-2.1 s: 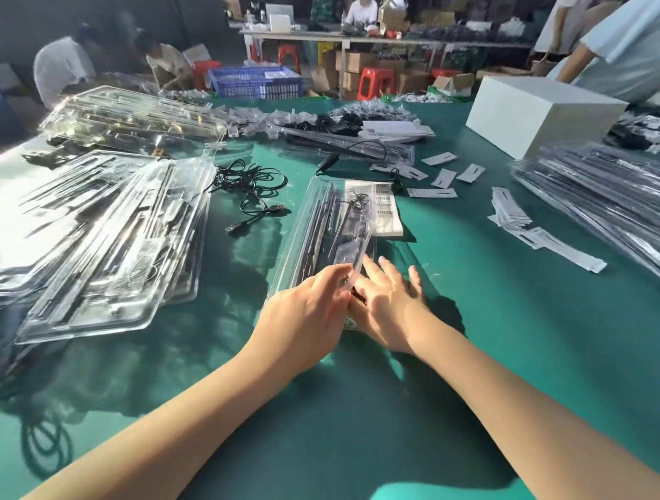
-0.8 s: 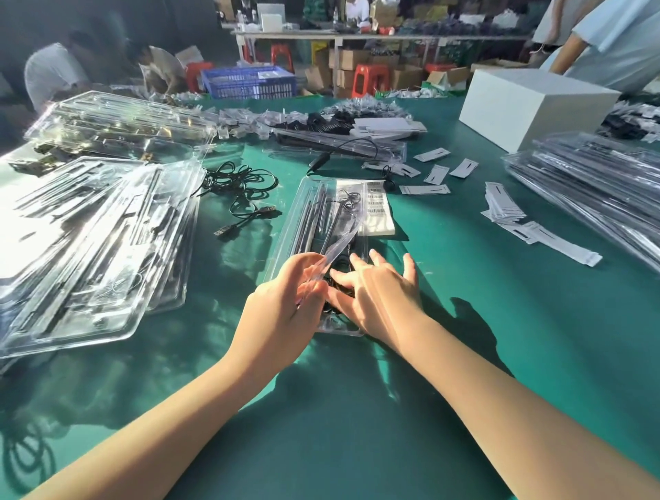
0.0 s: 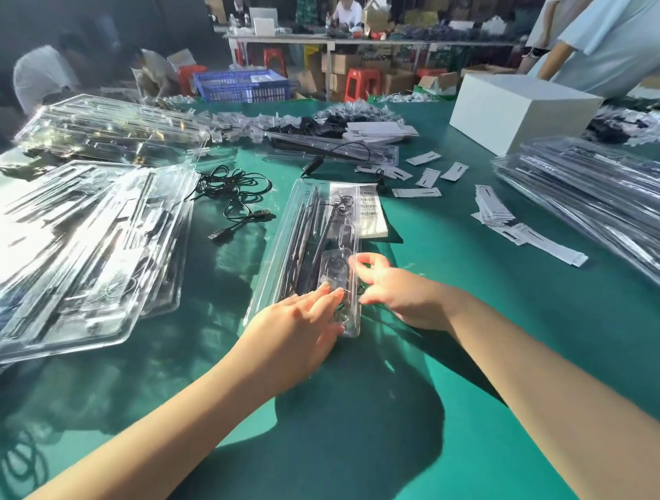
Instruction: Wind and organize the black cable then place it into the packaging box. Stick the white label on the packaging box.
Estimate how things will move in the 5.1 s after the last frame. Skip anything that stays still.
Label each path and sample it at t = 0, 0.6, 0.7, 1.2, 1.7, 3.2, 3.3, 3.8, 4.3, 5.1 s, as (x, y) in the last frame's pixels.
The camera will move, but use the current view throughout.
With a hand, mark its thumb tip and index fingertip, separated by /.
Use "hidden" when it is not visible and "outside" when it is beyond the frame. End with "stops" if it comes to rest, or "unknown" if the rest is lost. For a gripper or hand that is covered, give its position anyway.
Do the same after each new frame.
clear plastic blister package with black rods: (311, 256) (312, 255) (312, 255) (305, 236) (303, 235) (300, 237) (300, 236) (305, 238) (319, 230) (265, 197)
small white label card: hidden hidden hidden hidden (546, 239) (322, 251) (321, 251) (326, 253) (353, 250) (322, 216)
coiled black cable: (337, 276) (337, 276) (337, 276) (337, 276) (337, 276) hidden hidden hidden (357, 268) (340, 228)
left hand: (329, 338)/(332, 299) (330, 340)/(332, 300) (330, 340)/(332, 300) (341, 305)/(340, 266) (329, 296)/(322, 294) (323, 291)/(317, 278) (333, 297)/(324, 278) (334, 294)/(327, 277) (294, 251)/(260, 234) (302, 227)/(281, 231)
right hand: (369, 301)/(354, 276) (353, 297)/(349, 292) (348, 301)/(347, 295) (517, 224)/(536, 207) (550, 240)/(566, 242) (331, 262)/(324, 247) (341, 260)/(337, 243) (331, 250)/(330, 267) (364, 239)/(356, 236) (351, 255)/(353, 249)

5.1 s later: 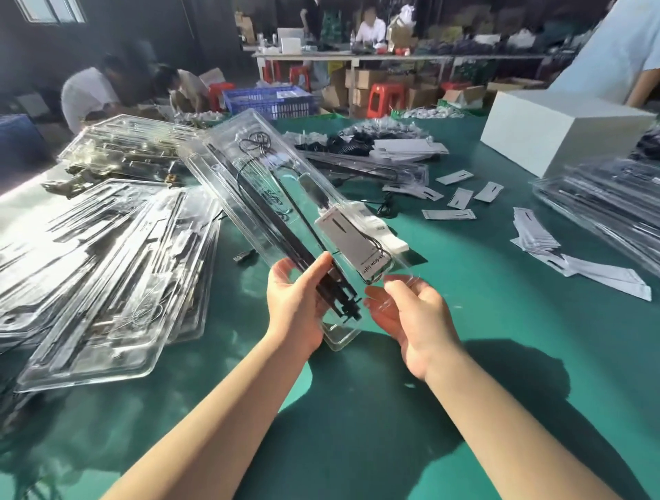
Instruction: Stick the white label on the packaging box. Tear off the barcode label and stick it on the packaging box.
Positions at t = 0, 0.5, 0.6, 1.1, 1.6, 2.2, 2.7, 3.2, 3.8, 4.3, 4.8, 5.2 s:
clear plastic blister package with black rods: (294, 222) (298, 223) (300, 224) (338, 231) (341, 297) (338, 309) (351, 310) stops
small white label card: (353, 242) (355, 244) (357, 244) (389, 222) hidden hidden hidden hidden hidden hidden hidden hidden
white sheet of barcode stickers: (376, 229) (376, 229) (376, 229) (376, 229) (376, 229) (358, 231) (379, 196) (373, 283) (410, 288) (417, 291) (382, 269) (393, 269)
small barcode sticker: hidden hidden hidden hidden hidden hidden hidden (357, 264) hidden hidden (370, 249) (376, 249)
coiled black cable: (373, 258) (377, 260) (378, 263) hidden hidden (425, 304) stops
left hand: (332, 254)/(309, 256) (335, 256)/(308, 257) (335, 258)/(310, 256) (351, 250)/(365, 265) (382, 334)/(398, 295) (384, 335)/(414, 323) (370, 275)/(359, 239) (355, 278)/(351, 228) (386, 280)/(391, 268) (380, 277)/(378, 279) (357, 273)/(363, 234) (359, 270)/(373, 229)
right hand: (382, 285)/(385, 278) (385, 287)/(392, 279) (385, 277)/(389, 270) (418, 213)/(411, 212) (476, 312)/(444, 305) (375, 246)/(407, 241) (399, 182)/(401, 202) (387, 291)/(386, 264) (408, 276)/(370, 276) (371, 301)/(391, 335) (391, 289)/(378, 280) (378, 294)/(372, 274)

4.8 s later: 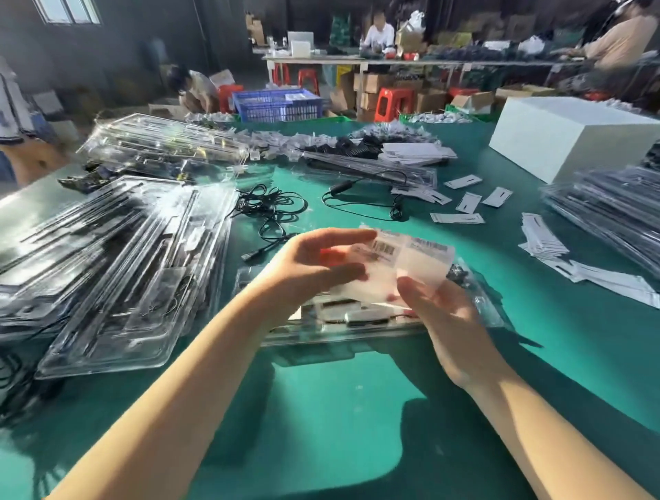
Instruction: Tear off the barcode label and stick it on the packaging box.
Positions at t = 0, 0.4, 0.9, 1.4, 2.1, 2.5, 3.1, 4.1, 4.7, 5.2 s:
clear plastic blister package with black rods: (366, 307) (366, 307) (366, 307) (366, 307) (366, 307) (366, 307) (366, 307) (386, 297) (400, 297) (400, 297)
white sheet of barcode stickers: (397, 268) (407, 268) (430, 285) (418, 286) (392, 274) (473, 209) (475, 237) stops
small barcode sticker: (382, 249) (388, 250) (399, 273) (388, 271) (351, 247) (291, 215) (341, 242) (415, 260) (319, 292) (312, 294)
left hand: (368, 273)/(375, 235) (370, 271)/(385, 230) (393, 278)/(395, 273) (379, 272)/(384, 270) (345, 234)/(349, 241) (281, 202)/(280, 205) (337, 241)/(330, 246) (323, 329)/(332, 314) (312, 293)/(305, 297) (293, 285)/(291, 293)
right hand: (401, 289)/(388, 281) (389, 294)/(383, 275) (376, 301)/(386, 309) (375, 306)/(367, 299) (372, 296)/(378, 276) (425, 168)/(428, 200) (342, 233)/(353, 232) (431, 259)/(440, 257) (328, 279)/(344, 278) (324, 283)/(338, 280)

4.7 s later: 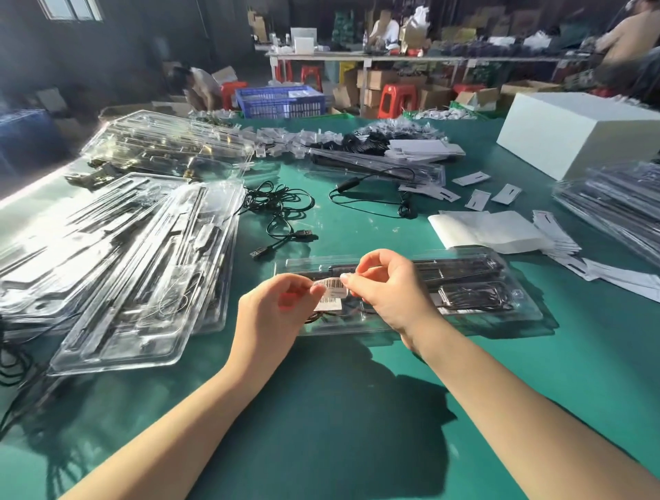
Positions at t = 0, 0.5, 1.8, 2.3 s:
clear plastic blister package with black rods: (412, 294) (412, 294) (396, 293) (401, 296)
small barcode sticker: (331, 288) (323, 291) (326, 303) (325, 296)
left hand: (324, 290)/(317, 293) (304, 281)/(302, 289) (290, 317)/(311, 286) (331, 315)/(310, 275)
right hand: (339, 275)/(356, 274) (335, 280)/(349, 276) (398, 321)/(384, 284) (435, 346)/(435, 310)

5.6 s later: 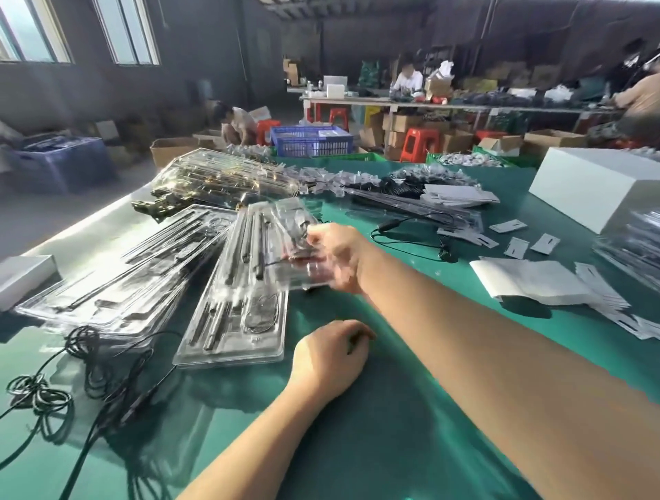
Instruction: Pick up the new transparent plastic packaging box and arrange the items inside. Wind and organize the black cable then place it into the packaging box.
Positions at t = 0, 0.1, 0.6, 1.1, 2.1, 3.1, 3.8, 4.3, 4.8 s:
clear plastic blister package with black rods: (270, 245) (283, 193) (421, 122) (407, 258) (558, 119) (456, 382) stops
black USB cable with inline switch: (299, 247) (314, 201) (451, 136) (452, 293) (586, 310) (580, 406) (566, 420) (564, 416) (561, 421)
left hand: (357, 334)/(363, 332) (361, 332)/(369, 329) (354, 315)/(369, 307) (404, 245)/(403, 258) (427, 205)/(431, 175) (511, 365)/(511, 342) (496, 346)/(498, 356) (496, 340)/(498, 345) (480, 334)/(451, 308)
right hand: (305, 238)/(294, 244) (326, 196)/(313, 202) (466, 128)/(457, 129) (452, 266)/(434, 276) (630, 182)/(570, 233) (495, 303)/(496, 298) (485, 345)/(463, 326) (479, 344)/(465, 339) (472, 322)/(461, 327)

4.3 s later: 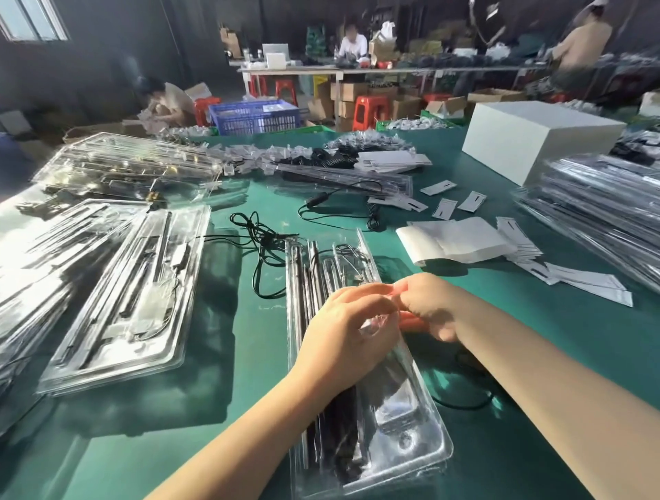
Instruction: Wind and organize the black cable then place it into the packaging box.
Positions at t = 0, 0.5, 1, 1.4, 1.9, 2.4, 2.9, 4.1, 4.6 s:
black USB cable with inline switch: (469, 376) (465, 382) (456, 378) (454, 383) (455, 392) (463, 387) (454, 391) (462, 398) (458, 395)
left hand: (394, 312)/(400, 316) (386, 306)/(363, 282) (369, 299)/(354, 275) (370, 310)/(342, 267) (373, 312)/(335, 269) (372, 311)/(342, 277) (369, 305)/(342, 277) (370, 308)/(349, 290) (364, 307)/(344, 284)
right hand: (393, 315)/(377, 313) (383, 294)/(372, 301) (361, 299)/(358, 304) (364, 310)/(355, 310) (362, 299)/(355, 296) (372, 310)/(358, 297) (361, 300)/(361, 285) (364, 298)/(356, 287) (362, 299)/(349, 279)

